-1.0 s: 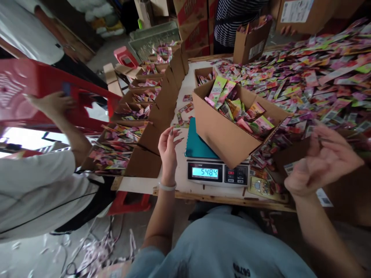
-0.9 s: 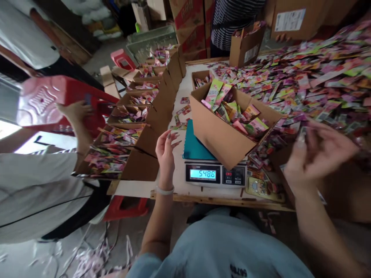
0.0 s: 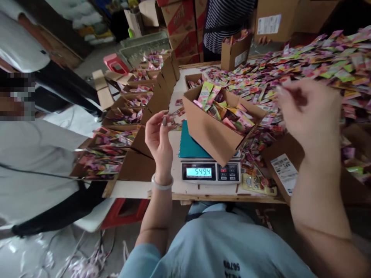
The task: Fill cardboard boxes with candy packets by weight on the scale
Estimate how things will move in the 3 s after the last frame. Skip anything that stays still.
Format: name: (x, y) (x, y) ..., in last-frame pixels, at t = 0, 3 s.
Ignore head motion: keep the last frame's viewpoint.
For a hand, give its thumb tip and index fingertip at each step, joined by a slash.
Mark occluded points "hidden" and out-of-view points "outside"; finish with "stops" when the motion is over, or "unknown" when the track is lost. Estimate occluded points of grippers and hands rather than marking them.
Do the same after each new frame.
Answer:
open cardboard box of candy packets: (221, 122) (130, 163)
left hand: (165, 122)/(164, 116) (110, 180)/(126, 176)
right hand: (269, 108)/(268, 107) (128, 144)/(119, 142)

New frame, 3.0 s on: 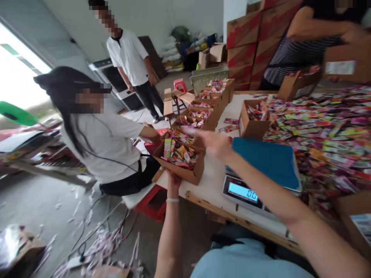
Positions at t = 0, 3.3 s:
left hand: (166, 165)/(176, 166) (246, 121)/(236, 102)
right hand: (203, 138)/(195, 135) (312, 161)/(343, 152)

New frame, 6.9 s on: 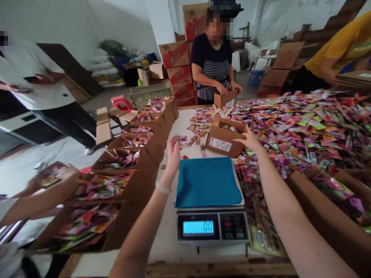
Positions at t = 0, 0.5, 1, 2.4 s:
labeled cardboard box of candy packets: (226, 137) (238, 123) (213, 179) (210, 201)
left hand: (180, 141)/(179, 138) (212, 116)/(218, 122) (179, 159)/(183, 167) (184, 132)/(184, 123)
right hand: (233, 138)/(238, 136) (244, 134)/(245, 135) (199, 192)/(198, 193) (251, 170)/(252, 164)

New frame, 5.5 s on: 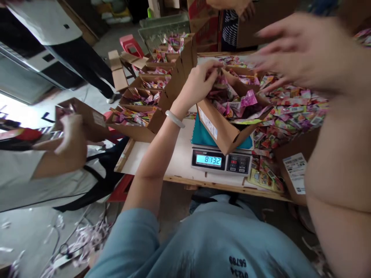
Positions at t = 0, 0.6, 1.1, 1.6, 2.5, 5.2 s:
labeled cardboard box of candy packets: (233, 112) (233, 112) (233, 112) (233, 112) (233, 112) (138, 128)
bunch of long pink candy packets: hidden hidden (331, 37) (236, 59) (342, 34) hidden
long pink and orange candy packet: hidden hidden (294, 76) (227, 98) (240, 105) hidden
left hand: (219, 72)/(223, 74) (215, 66)/(219, 64) (213, 65)/(216, 58) (206, 61)/(215, 44) (226, 124)/(230, 105) unknown
right hand: (251, 71)/(257, 51) (267, 129)/(267, 126) (298, 75)/(294, 73) (231, 61)/(231, 61) (312, 62)/(332, 52) (144, 137)/(139, 126)

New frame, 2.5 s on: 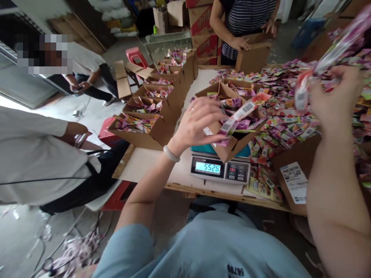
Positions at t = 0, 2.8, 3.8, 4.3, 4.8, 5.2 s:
labeled cardboard box of candy packets: (229, 120) (142, 135) (139, 132) stops
cardboard box with white shipping label: (307, 176) (307, 176) (340, 178) (227, 127) (228, 117) (228, 117)
right hand: (304, 80)/(321, 72) (146, 143)/(142, 132) outside (253, 129)/(260, 129) unknown

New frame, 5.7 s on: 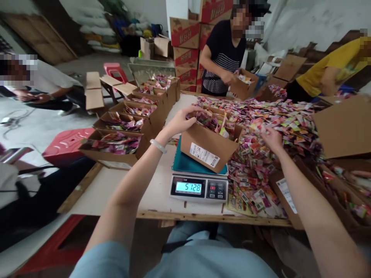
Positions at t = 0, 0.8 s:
small handful of candy packets: (262, 129) (201, 129)
right hand: (260, 131)/(261, 129) (200, 136)/(198, 135)

